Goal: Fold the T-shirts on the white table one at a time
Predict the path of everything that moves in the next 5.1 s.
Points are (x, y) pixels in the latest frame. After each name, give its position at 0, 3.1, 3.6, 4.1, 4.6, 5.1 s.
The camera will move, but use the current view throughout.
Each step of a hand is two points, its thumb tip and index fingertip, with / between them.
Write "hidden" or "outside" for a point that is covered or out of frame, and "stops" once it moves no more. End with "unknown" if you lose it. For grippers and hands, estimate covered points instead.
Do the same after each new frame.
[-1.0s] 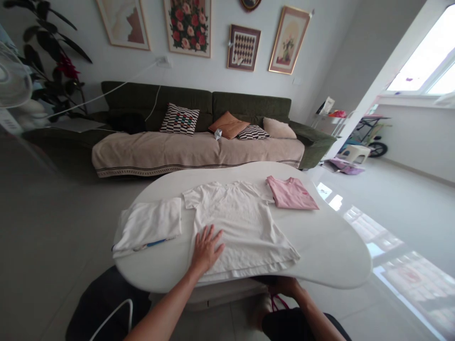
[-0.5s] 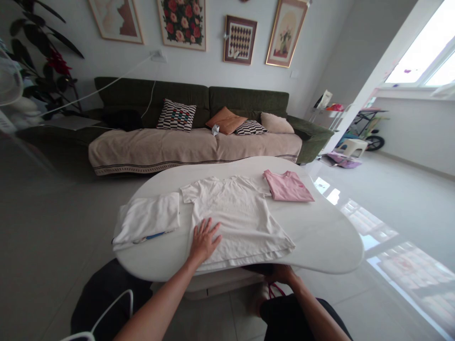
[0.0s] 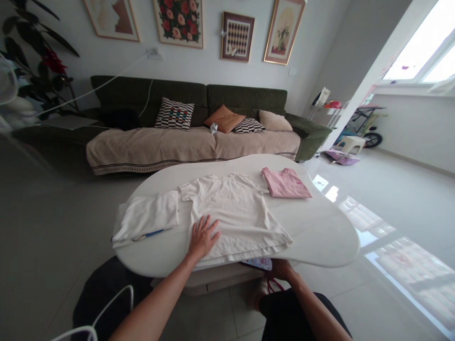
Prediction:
left hand: (218, 234)/(218, 221) (217, 233)/(217, 220) (217, 233)/(217, 220) (217, 233)/(217, 220) (216, 243)/(215, 224) (190, 256)/(197, 258)

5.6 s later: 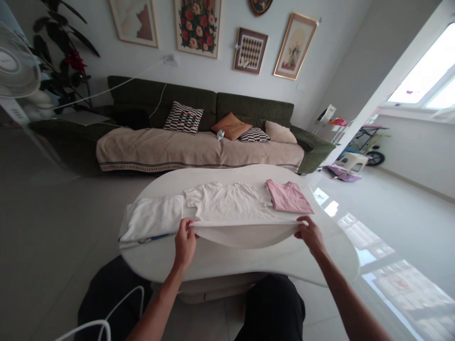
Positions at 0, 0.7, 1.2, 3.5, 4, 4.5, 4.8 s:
white T-shirt with pink print: (240, 216) (247, 221) (243, 179) (240, 227) (246, 229) (246, 220) (246, 222)
left hand: (193, 227)/(194, 224) (184, 147)/(189, 146) unknown
right hand: (301, 227)/(297, 222) (319, 151)/(319, 148) (327, 182)/(325, 179) unknown

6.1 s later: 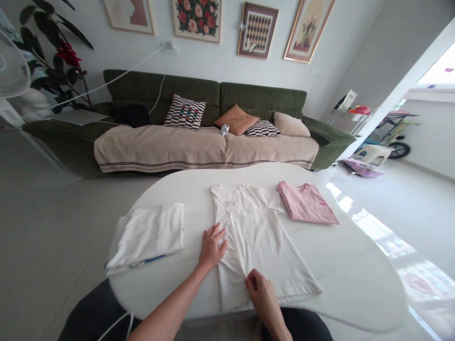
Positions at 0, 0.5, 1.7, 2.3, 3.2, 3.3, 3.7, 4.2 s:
white T-shirt with pink print: (256, 242) (258, 241) (253, 237) (240, 236) (245, 249) (245, 250) (241, 250) (240, 250)
left hand: (226, 242)/(227, 230) (225, 243)/(227, 231) (225, 243)/(229, 230) (225, 244)/(229, 231) (227, 244)/(229, 232) (227, 244)/(229, 233) (226, 244)/(229, 233) (257, 308)/(264, 281)
right hand: (249, 280)/(250, 286) (236, 284)/(233, 266) (274, 202)/(275, 205) (241, 202)/(238, 196) (288, 273)/(290, 271) (286, 277)/(285, 276) (269, 317)/(256, 309) (248, 225)/(244, 218)

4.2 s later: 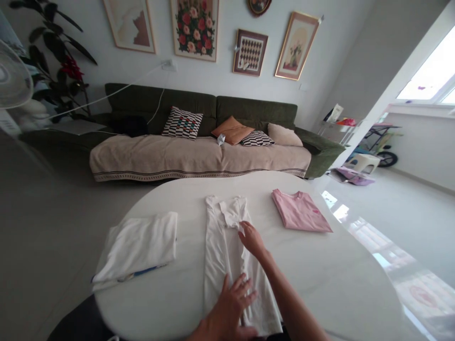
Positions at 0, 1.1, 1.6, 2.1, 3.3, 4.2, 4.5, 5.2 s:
white T-shirt with pink print: (235, 260) (230, 250) (230, 250) (230, 250) (228, 292) (228, 259) (228, 246) (236, 240)
right hand: (241, 234)/(238, 227) (228, 208)/(233, 201) (218, 215)/(225, 205) (218, 251)/(223, 231) unknown

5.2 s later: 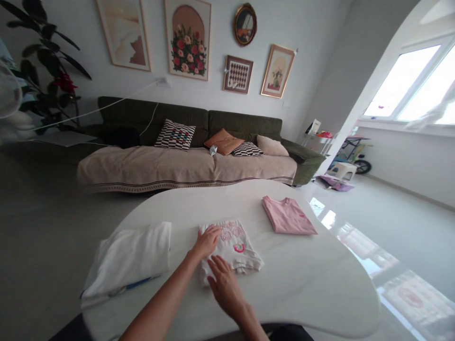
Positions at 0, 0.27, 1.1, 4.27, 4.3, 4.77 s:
white T-shirt with pink print: (230, 248) (228, 246) (229, 275) (291, 216) stops
white jersey with navy number 7: (133, 258) (133, 258) (133, 258) hidden hidden (223, 309)
left hand: (215, 238)/(221, 233) (207, 250)/(213, 243) (221, 276)/(219, 257) (236, 313)/(239, 305) (233, 312)/(236, 302) (225, 297)/(234, 272)
right hand: (217, 279)/(210, 264) (224, 282)/(220, 282) (240, 260)/(247, 246) unknown

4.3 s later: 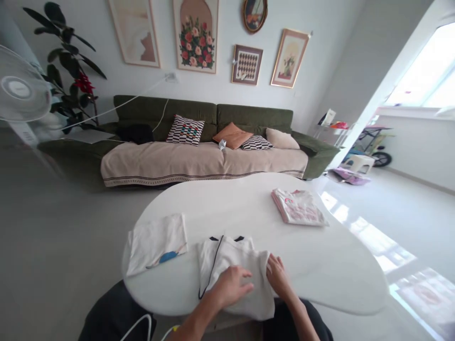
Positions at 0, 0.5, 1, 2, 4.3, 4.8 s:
white jersey with navy number 7: hidden (240, 279) (269, 268) (238, 238) stops
left hand: (248, 283)/(250, 276) (241, 271)/(247, 252) (211, 226)/(208, 228) (233, 263)/(232, 247) unknown

